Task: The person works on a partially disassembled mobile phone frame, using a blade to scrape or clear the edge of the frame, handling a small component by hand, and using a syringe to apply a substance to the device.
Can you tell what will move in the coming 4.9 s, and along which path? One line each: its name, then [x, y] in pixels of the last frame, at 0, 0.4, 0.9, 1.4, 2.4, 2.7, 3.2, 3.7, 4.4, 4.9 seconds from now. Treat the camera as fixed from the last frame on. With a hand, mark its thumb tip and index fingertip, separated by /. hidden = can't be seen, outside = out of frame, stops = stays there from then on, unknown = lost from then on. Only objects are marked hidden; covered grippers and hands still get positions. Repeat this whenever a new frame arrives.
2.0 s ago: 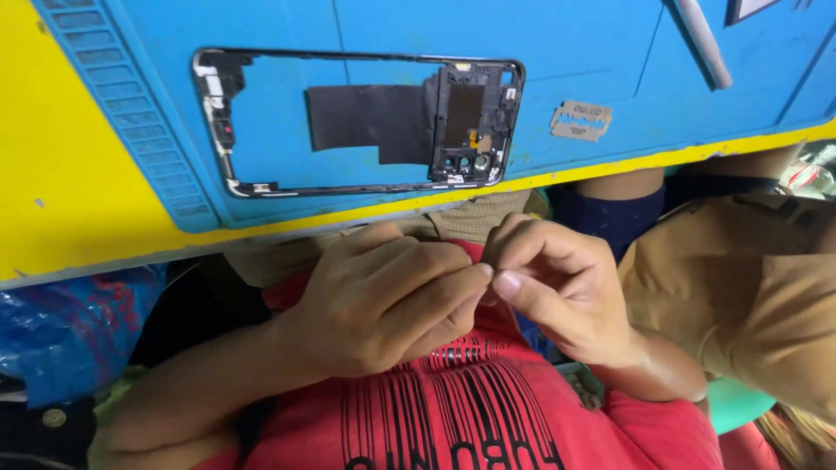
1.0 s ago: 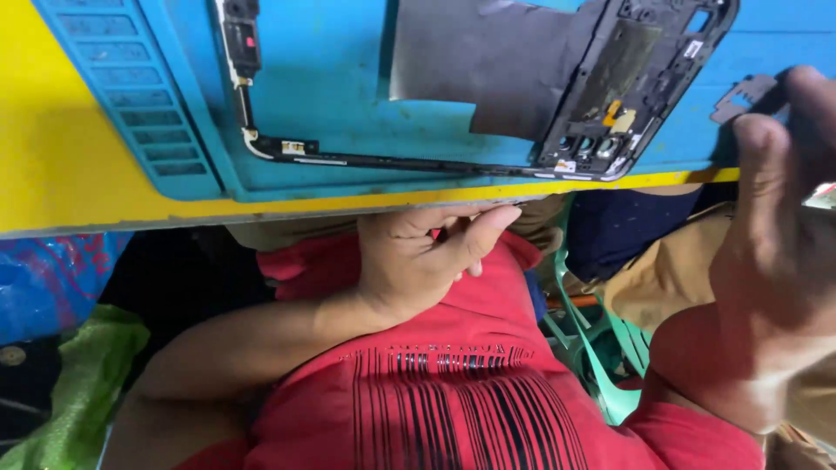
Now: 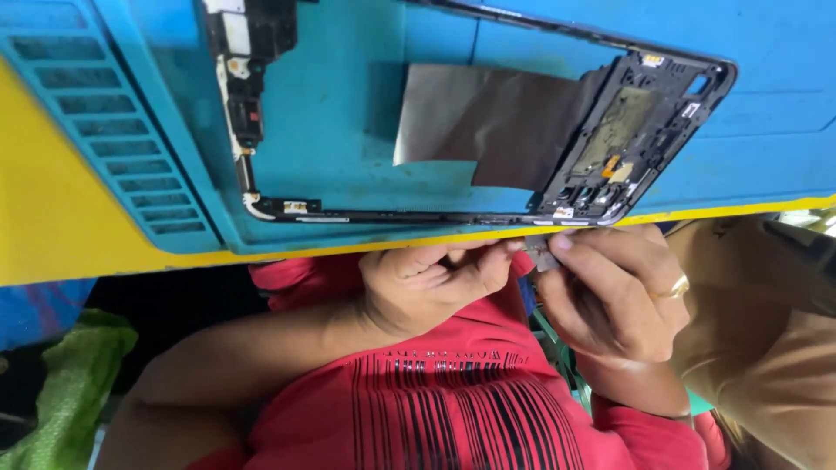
double-edged razor blade: [541, 252] [526, 259] [523, 265] [524, 264] [515, 245] [515, 241] [510, 235] [504, 225] [512, 218] [695, 125]
left hand: [501, 242]/[490, 239] [504, 252]/[495, 234] [504, 262]/[510, 230] [502, 261]/[508, 231] [506, 247]/[487, 255] [504, 238]/[482, 257] [506, 238]/[488, 254] [505, 241]/[503, 241] [507, 243]/[507, 228] [497, 229]/[512, 237]
right hand: [552, 245]/[566, 246] [532, 258]/[550, 253] [527, 267]/[545, 252] [527, 268]/[543, 254] [529, 260]/[546, 238] [526, 252]/[547, 232] [526, 247]/[544, 231] [525, 245]/[543, 226] [524, 239]/[545, 225] [820, 176]/outside

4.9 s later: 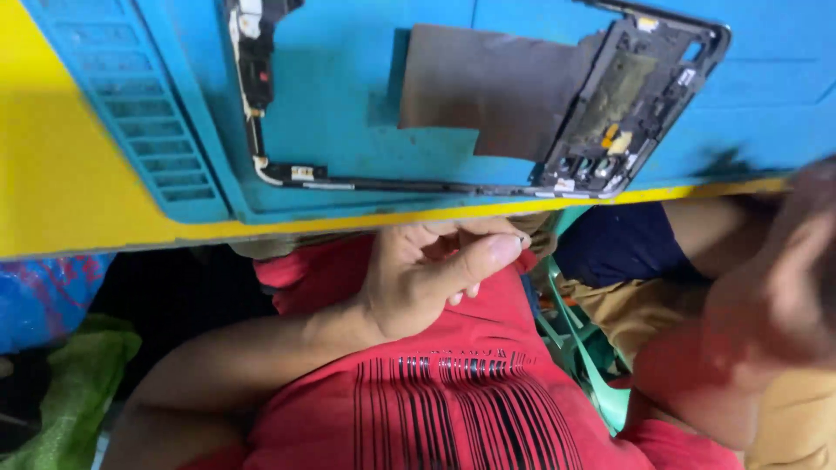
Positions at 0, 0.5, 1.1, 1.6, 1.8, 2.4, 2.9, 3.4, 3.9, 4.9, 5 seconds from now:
black phone frame with graphite sheet: [457, 89] [457, 89] [457, 89] [582, 211] [584, 245] [586, 226] [428, 153] [588, 255] [616, 188] [638, 194] [635, 193]
double-edged razor blade: [693, 148] outside hidden hidden hidden hidden hidden hidden hidden hidden hidden
tiny phone component: [522, 240] [541, 259] hidden hidden hidden hidden hidden hidden hidden hidden hidden
left hand: [503, 247]/[518, 253] [521, 269]/[538, 273] [645, 196]/[570, 213] [624, 167]/[552, 214] [636, 178]/[574, 237] [635, 138]/[581, 215] [630, 197]/[593, 269] [581, 176]/[558, 255] [560, 153]/[552, 235] [577, 140]/[548, 214] [578, 143]/[546, 215]

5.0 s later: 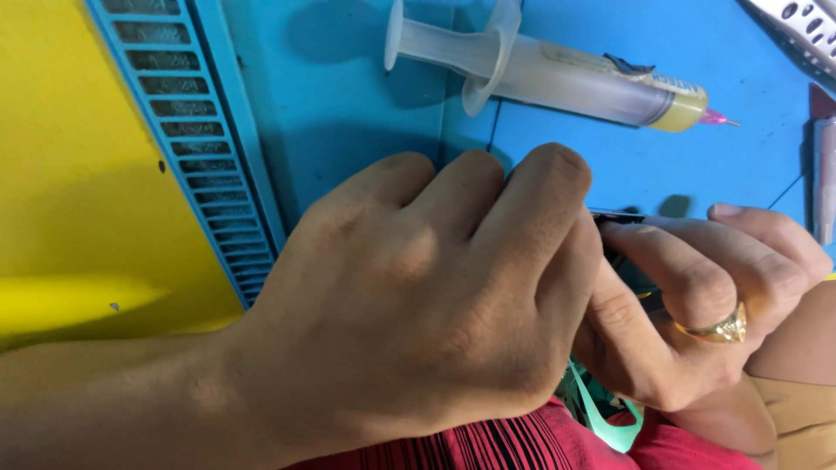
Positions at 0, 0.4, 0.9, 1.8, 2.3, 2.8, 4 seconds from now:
black phone frame with graphite sheet: [611, 222] [600, 224] [595, 227] [592, 231] [596, 231] [593, 231] [579, 285]
left hand: [540, 184]/[512, 247] [538, 193]/[511, 250] [549, 208]/[520, 246] [522, 215]/[503, 263] [532, 213]/[508, 256] [524, 215]/[499, 254] [565, 267]/[517, 292]
right hand: [582, 237]/[590, 230] [587, 240]/[570, 215] [572, 252]/[556, 229] [605, 236]/[559, 223] [595, 227]/[559, 224] [578, 225]/[552, 229] [586, 281]/[571, 265]

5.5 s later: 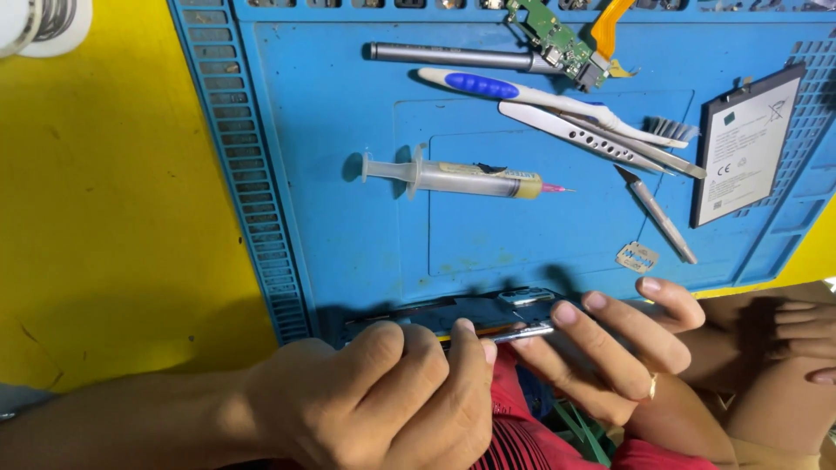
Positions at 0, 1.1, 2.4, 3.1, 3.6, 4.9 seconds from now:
black phone frame with graphite sheet: [451, 317] [479, 283] [520, 315] [462, 273] [474, 258] [467, 241]
left hand: [491, 386]/[465, 356] [451, 260]/[440, 275] [522, 344]/[495, 324] [433, 207]/[404, 254] [452, 204]/[425, 238] [472, 202]/[457, 194]
right hand: [542, 350]/[517, 339] [490, 257]/[508, 235] [531, 312]/[550, 288] [483, 246]/[483, 218] [491, 240]/[501, 211] [545, 223]/[537, 206]

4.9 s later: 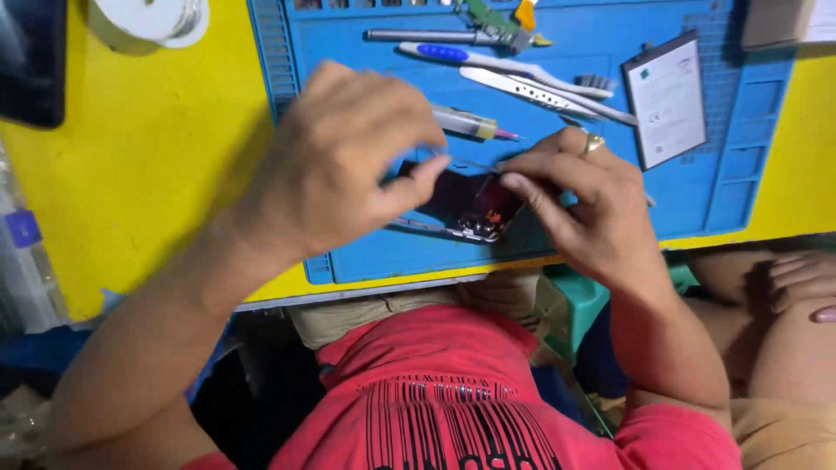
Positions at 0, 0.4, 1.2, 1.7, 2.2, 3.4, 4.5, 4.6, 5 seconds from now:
black phone frame with graphite sheet: [451, 198] [442, 78] [450, 57] [451, 69] [385, 45] [523, 74] [494, 66] [491, 66] [501, 68]
left hand: [442, 150]/[427, 138] [393, 147]/[452, 67] [417, 159]/[486, 95] [387, 148]/[462, 110] [399, 116]/[447, 90] [419, 169]/[433, 148] [418, 172]/[433, 151] [417, 174]/[432, 154] [414, 175]/[436, 160]
right hand: [509, 178]/[502, 167] [502, 134]/[497, 120] [590, 146]/[594, 124] [524, 156]/[527, 126] [515, 96]/[510, 83] [497, 160]/[499, 153] [493, 159]/[492, 149] [490, 158]/[491, 153] [492, 166]/[494, 168]

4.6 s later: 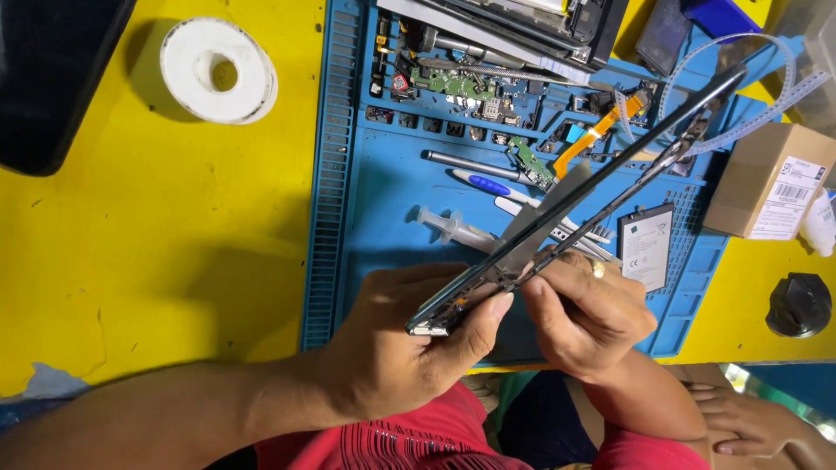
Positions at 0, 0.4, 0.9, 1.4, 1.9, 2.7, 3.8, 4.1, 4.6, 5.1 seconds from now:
black phone frame with graphite sheet: [562, 215] [573, 222] [574, 222] [572, 225] [572, 232] [574, 235] [577, 244] [568, 234] [555, 233] [548, 225]
left hand: [502, 306]/[514, 288] [504, 310]/[519, 296] [506, 310]/[519, 291] [509, 312]/[518, 301] [508, 313]/[520, 299] [509, 316]/[520, 304] [510, 322]/[521, 302] [504, 316]/[502, 323] [497, 314]/[492, 329] [496, 310]/[500, 308]
right hand: [531, 277]/[528, 269] [533, 286]/[528, 283] [535, 281]/[531, 272] [536, 282]/[530, 278] [526, 293]/[520, 288] [528, 292]/[522, 288] [524, 299]/[519, 291] [523, 290]/[518, 286] [514, 292]/[511, 291] [507, 293]/[504, 284]

